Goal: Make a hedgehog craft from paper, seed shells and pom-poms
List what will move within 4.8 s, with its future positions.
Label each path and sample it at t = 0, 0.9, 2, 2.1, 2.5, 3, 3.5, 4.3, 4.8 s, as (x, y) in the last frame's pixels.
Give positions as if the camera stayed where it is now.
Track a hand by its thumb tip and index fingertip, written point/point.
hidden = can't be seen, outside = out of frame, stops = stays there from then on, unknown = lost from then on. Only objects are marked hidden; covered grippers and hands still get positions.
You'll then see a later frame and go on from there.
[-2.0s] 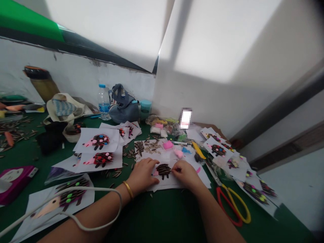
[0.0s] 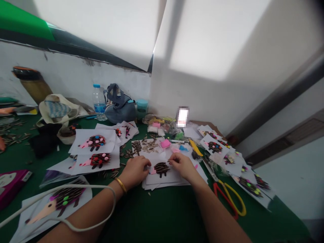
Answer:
dark seed shell: hidden hidden hidden hidden (138, 158) (150, 155) (162, 164) (167, 166) (166, 167)
left hand: (147, 171)/(150, 167) (147, 170)/(150, 168) (134, 153)/(136, 154) (135, 154)/(137, 154) (138, 157)/(138, 158) (149, 158)/(152, 157) (161, 166)/(161, 164) (154, 175)/(156, 164) (154, 176)/(156, 164)
right hand: (172, 161)/(170, 162) (169, 164)/(168, 165) (172, 161)/(167, 161) (172, 161)/(167, 161) (172, 161)/(168, 161) (173, 158)/(169, 157) (168, 163)/(166, 163) (169, 167)/(167, 168) (167, 167)/(165, 168)

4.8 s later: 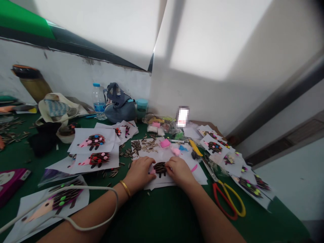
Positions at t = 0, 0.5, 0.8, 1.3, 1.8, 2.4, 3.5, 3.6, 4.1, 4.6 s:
dark seed shell: hidden hidden hidden hidden hidden hidden hidden hidden (147, 150) (164, 167)
left hand: (153, 176)/(155, 164) (153, 176)/(155, 164) (148, 163)/(149, 160) (129, 153)/(130, 155) (160, 169)/(161, 170) (145, 166)/(151, 162) (136, 153)/(138, 152) (137, 153)/(138, 154) (147, 154)/(146, 155) (159, 169)/(160, 167)
right hand: (167, 167)/(165, 168) (166, 166)/(165, 168) (172, 160)/(169, 162) (173, 162)/(170, 162) (164, 170)/(163, 172) (166, 171)/(165, 172) (168, 167)/(167, 167) (169, 165)/(168, 167) (169, 164)/(166, 164) (171, 168)/(170, 170)

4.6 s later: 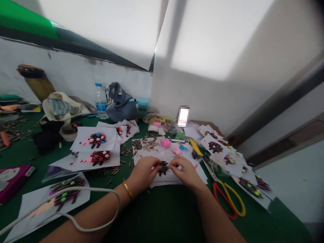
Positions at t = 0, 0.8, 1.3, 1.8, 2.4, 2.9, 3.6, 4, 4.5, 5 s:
left hand: (159, 168)/(160, 166) (148, 164)/(153, 161) (149, 167)/(156, 165) (153, 168)/(156, 167) (147, 164)/(154, 158) stops
right hand: (171, 166)/(170, 169) (170, 168)/(170, 170) (169, 168)/(169, 169) (165, 168)/(160, 161) (176, 164)/(169, 154) (176, 164)/(169, 156) (169, 163)/(167, 161) (168, 163)/(166, 160) (175, 154)/(175, 150) (181, 151)/(181, 145)

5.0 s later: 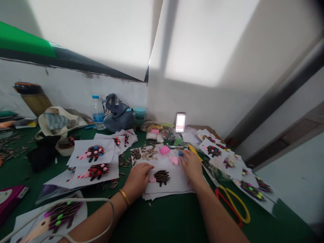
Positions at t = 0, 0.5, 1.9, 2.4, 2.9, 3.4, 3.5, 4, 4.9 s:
blue clay in clear plastic bag: (181, 153) (166, 160) (163, 170) (161, 171) (161, 173) (162, 172) (162, 172) (166, 168) (186, 156)
left hand: (146, 174)/(154, 168) (153, 169)/(153, 160) (153, 170)/(151, 170) (156, 174)/(158, 175) (156, 176)/(156, 176) (154, 173)/(155, 174) (155, 174)/(155, 174) (153, 169)/(153, 165) (151, 166)/(156, 172)
right hand: (181, 158)/(181, 151) (173, 162)/(169, 155) (162, 172)/(162, 166) (162, 173)/(159, 168) (162, 176)/(158, 173) (163, 175)/(160, 172) (163, 175)/(161, 172) (165, 171)/(165, 169) (158, 174)/(153, 165)

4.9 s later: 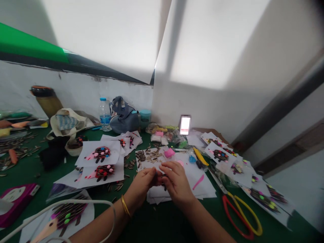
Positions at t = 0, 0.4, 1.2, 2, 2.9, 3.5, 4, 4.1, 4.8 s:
left hand: (158, 168)/(162, 175) (152, 165)/(166, 172) (137, 159)/(155, 158) (133, 159)/(152, 156) (133, 159)/(151, 156) (132, 159)/(150, 156) (133, 159)/(150, 157) (133, 159)/(150, 157) (138, 160)/(154, 159)
right hand: (164, 177)/(159, 168) (159, 175)/(155, 172) (142, 218)/(141, 175) (143, 204)/(141, 179) (140, 215)/(138, 183) (138, 221)/(136, 185) (138, 217)/(138, 183) (137, 219)/(136, 186) (145, 193)/(140, 190)

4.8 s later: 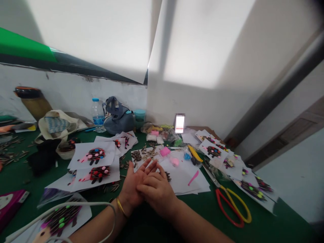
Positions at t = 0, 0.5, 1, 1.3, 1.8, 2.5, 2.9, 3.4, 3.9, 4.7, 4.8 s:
blue clay in clear plastic bag: (187, 157) (187, 157) (187, 157) (187, 157) (187, 157) (187, 157) (187, 156) (165, 169) (167, 171) stops
small blue clay ball: hidden (166, 170) (163, 173) (163, 173) (164, 173) (162, 174) (161, 174) hidden hidden hidden hidden
left hand: (134, 160)/(150, 158) (149, 169)/(150, 165) (156, 180)/(160, 180) (155, 181)/(156, 181) (155, 181)/(156, 181) (155, 181)/(156, 181) (154, 179)/(156, 178) (153, 171)/(155, 167) (157, 173)/(157, 172) (157, 176)/(159, 175) (158, 177)/(160, 177)
right hand: (141, 192)/(136, 189) (168, 171)/(166, 169) (163, 174)/(161, 172) (164, 174)/(161, 172) (164, 174)/(162, 172) (165, 170)/(163, 170) (188, 154)/(189, 154) (168, 172)/(165, 164) (164, 173)/(162, 167) (166, 173)/(163, 169) (165, 173)/(163, 170)

